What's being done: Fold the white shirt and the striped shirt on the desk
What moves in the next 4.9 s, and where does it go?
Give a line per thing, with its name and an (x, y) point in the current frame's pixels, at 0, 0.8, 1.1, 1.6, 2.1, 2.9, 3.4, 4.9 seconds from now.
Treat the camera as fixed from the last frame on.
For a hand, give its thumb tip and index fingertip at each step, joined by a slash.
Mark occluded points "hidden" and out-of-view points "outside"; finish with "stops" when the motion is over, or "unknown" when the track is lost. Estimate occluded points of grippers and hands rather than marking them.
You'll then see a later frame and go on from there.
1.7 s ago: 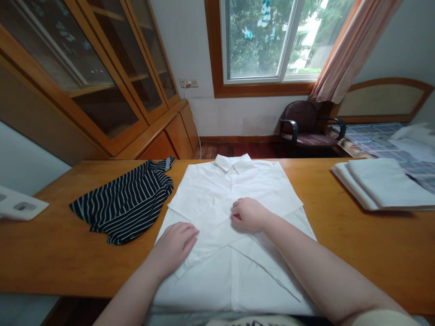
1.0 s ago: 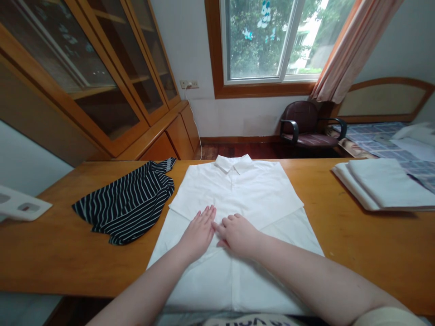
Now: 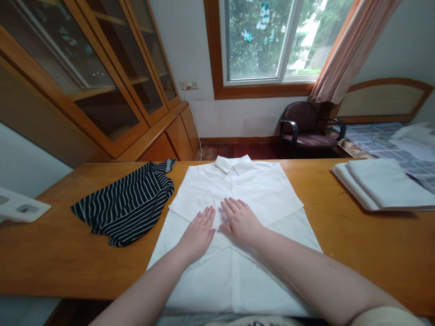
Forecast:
white collared shirt: (233, 233) (233, 233) (233, 232) (237, 232) (239, 230) stops
left hand: (213, 229)/(216, 211) (190, 247)/(195, 226) (185, 249)/(189, 228) (209, 199)/(208, 187) (211, 179)/(205, 172) (197, 172)/(190, 165) (195, 170)/(187, 165) (196, 189)/(197, 186)

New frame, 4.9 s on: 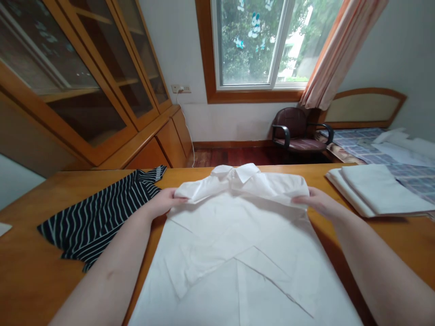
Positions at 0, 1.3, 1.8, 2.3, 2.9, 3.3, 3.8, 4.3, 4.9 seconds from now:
white collared shirt: (239, 244) (245, 232) (245, 236) (245, 236) (244, 235) (245, 235) (245, 237) stops
left hand: (189, 200)/(190, 196) (201, 189)/(200, 182) (179, 186)/(181, 185) unknown
right hand: (293, 200)/(287, 194) (280, 182)/(278, 175) (297, 180)/(297, 183) (302, 177)/(297, 184) (289, 180)/(291, 180) (296, 183)/(296, 179) (290, 195)/(295, 190) (295, 202)/(302, 199) (299, 198)/(306, 200)

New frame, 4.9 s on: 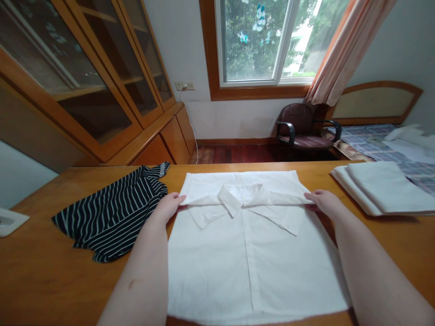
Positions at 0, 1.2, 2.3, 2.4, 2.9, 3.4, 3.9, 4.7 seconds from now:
left hand: (188, 198)/(184, 199) (209, 200)/(210, 191) (243, 228)/(247, 208) (243, 224)/(243, 200) (226, 207)/(219, 185) (232, 206)/(232, 209) (226, 200)/(232, 198) (187, 194)/(185, 189)
right hand: (302, 195)/(310, 197) (282, 202)/(278, 195) (275, 208)/(269, 188) (276, 208)/(269, 190) (276, 212)/(276, 215) (269, 207)/(265, 210) (279, 206)/(264, 203) (267, 221)/(262, 215)

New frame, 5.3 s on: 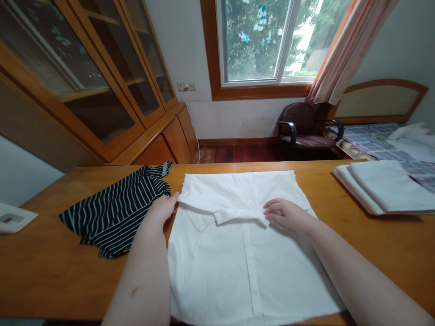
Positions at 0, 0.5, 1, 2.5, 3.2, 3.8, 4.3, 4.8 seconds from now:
white collared shirt: (247, 237) (247, 238) (247, 238) (247, 239) (247, 239) (249, 226) stops
left hand: (180, 195)/(177, 204) (187, 208)/(183, 210) (180, 212)/(179, 214) (218, 188)/(212, 175) (209, 187)/(198, 178) (213, 178)/(197, 170) (216, 178)/(216, 173) (232, 203)/(230, 208)
right hand: (267, 215)/(265, 216) (299, 193)/(304, 199) (303, 194)/(306, 199) (251, 197)/(253, 180) (270, 182)/(278, 172) (271, 174)/(281, 166) (270, 175)/(270, 172) (262, 205)/(265, 207)

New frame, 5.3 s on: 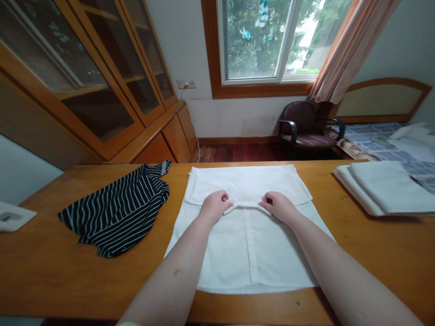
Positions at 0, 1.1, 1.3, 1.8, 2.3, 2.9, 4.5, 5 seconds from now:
left hand: (232, 203)/(228, 201) (228, 212)/(237, 215) (234, 212)/(239, 214) (228, 213)/(235, 209) (249, 221)/(254, 204) (248, 236)/(257, 212) (232, 173)/(232, 170) (233, 189)/(235, 190)
right hand: (260, 203)/(267, 206) (264, 211)/(266, 216) (260, 208)/(263, 211) (266, 215)/(262, 208) (266, 208)/(264, 205) (260, 203)/(259, 193) (249, 232)/(242, 209) (246, 219)/(241, 199)

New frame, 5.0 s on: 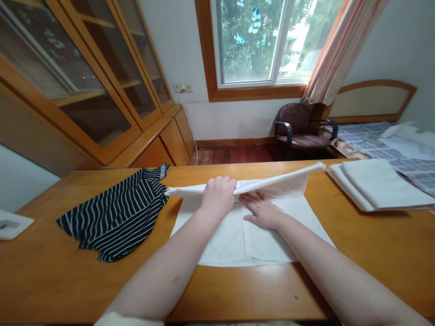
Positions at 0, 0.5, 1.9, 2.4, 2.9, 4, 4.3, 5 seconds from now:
white collared shirt: (245, 217) (247, 213) (245, 211) (244, 211) (245, 212) (245, 212) (245, 211) (241, 203)
left hand: (230, 190)/(233, 191) (229, 214)/(235, 208) (254, 258)/(260, 243) (262, 267)/(260, 242) (262, 267)/(260, 241) (241, 238)/(239, 214) (239, 236)/(238, 213) unknown

